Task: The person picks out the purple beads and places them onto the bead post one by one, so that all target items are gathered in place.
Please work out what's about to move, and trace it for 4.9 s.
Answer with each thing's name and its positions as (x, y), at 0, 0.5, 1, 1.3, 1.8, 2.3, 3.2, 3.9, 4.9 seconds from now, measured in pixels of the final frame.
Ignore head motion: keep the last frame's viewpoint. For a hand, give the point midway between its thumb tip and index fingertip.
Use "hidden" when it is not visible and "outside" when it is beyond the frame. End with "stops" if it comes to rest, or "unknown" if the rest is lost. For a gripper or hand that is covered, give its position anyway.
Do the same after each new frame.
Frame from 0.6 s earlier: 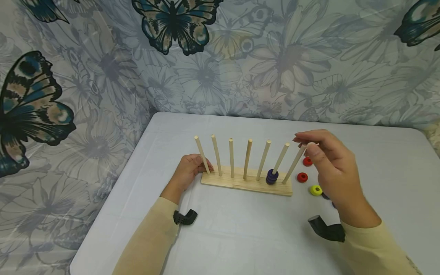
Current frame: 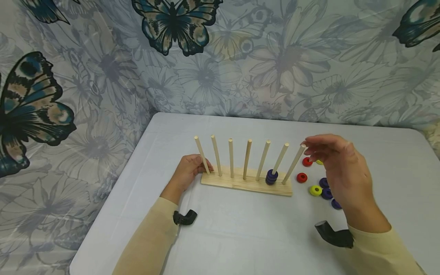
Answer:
purple ring bead: hidden hidden (337, 183) (337, 183) (337, 183) (337, 183) (340, 179) (338, 177) (339, 174)
right hand: (334, 141) (338, 151) (351, 156) (355, 159) (356, 162) (346, 172) stops

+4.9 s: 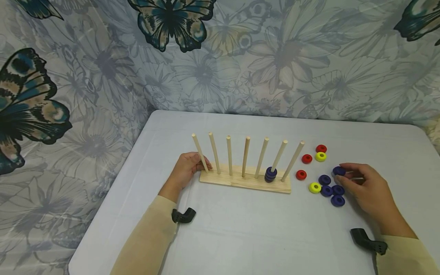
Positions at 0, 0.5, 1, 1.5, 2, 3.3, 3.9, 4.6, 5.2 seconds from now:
purple ring bead: (339, 171) (337, 169) (333, 169) (332, 167) (331, 166) (325, 165) (316, 158) (300, 148) (290, 143)
right hand: (347, 172) (344, 171) (341, 170) (340, 169) (339, 169) (331, 166) (325, 159) (309, 149) (298, 144)

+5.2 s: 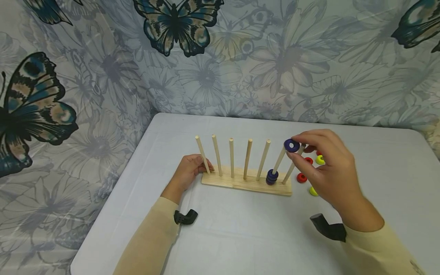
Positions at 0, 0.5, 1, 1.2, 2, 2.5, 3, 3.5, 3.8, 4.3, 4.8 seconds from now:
purple ring bead: (291, 145) (287, 143) (285, 148) (274, 171) stops
right hand: (299, 146) (294, 145) (291, 150) (292, 149) (305, 149) (326, 147) (339, 153) (348, 159) (351, 161) (356, 165) (351, 170)

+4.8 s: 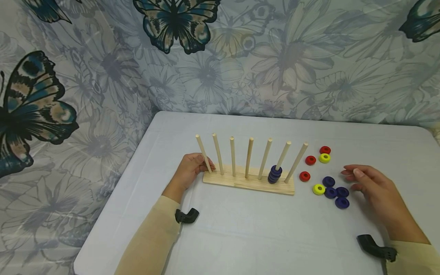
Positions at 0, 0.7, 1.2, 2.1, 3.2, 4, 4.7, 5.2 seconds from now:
purple ring bead: (342, 192) (342, 192) (342, 192) (344, 191) (346, 183) (348, 181) (351, 177) (349, 176)
right hand: (355, 169) (341, 180) (340, 182) (346, 185) (350, 183) (352, 180) (356, 177) (355, 176)

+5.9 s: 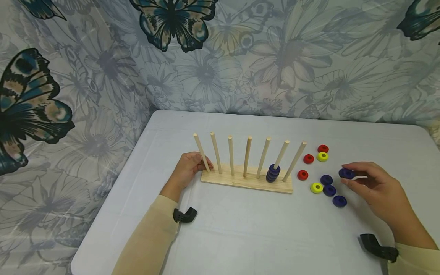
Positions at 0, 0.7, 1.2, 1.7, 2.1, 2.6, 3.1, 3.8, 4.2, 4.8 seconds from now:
purple ring bead: (346, 173) (345, 173) (342, 173) (338, 174) (328, 177) (324, 175) (318, 165) (312, 149) (302, 145) (291, 143)
right hand: (351, 174) (349, 174) (347, 176) (343, 177) (333, 181) (328, 176) (323, 168) (317, 151) (307, 146) (296, 145)

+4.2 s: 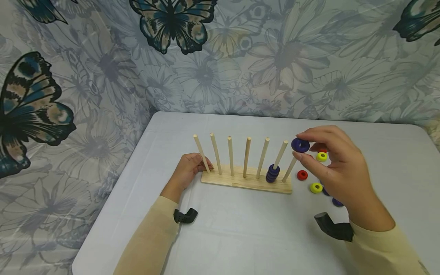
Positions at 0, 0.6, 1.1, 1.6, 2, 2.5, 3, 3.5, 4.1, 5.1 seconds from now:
purple ring bead: (300, 145) (289, 143) (287, 142) (286, 144) (284, 147) (275, 165) stops
right hand: (305, 146) (295, 145) (292, 144) (288, 146) (288, 149) (289, 149) (297, 146) (324, 140) (330, 147) (340, 157)

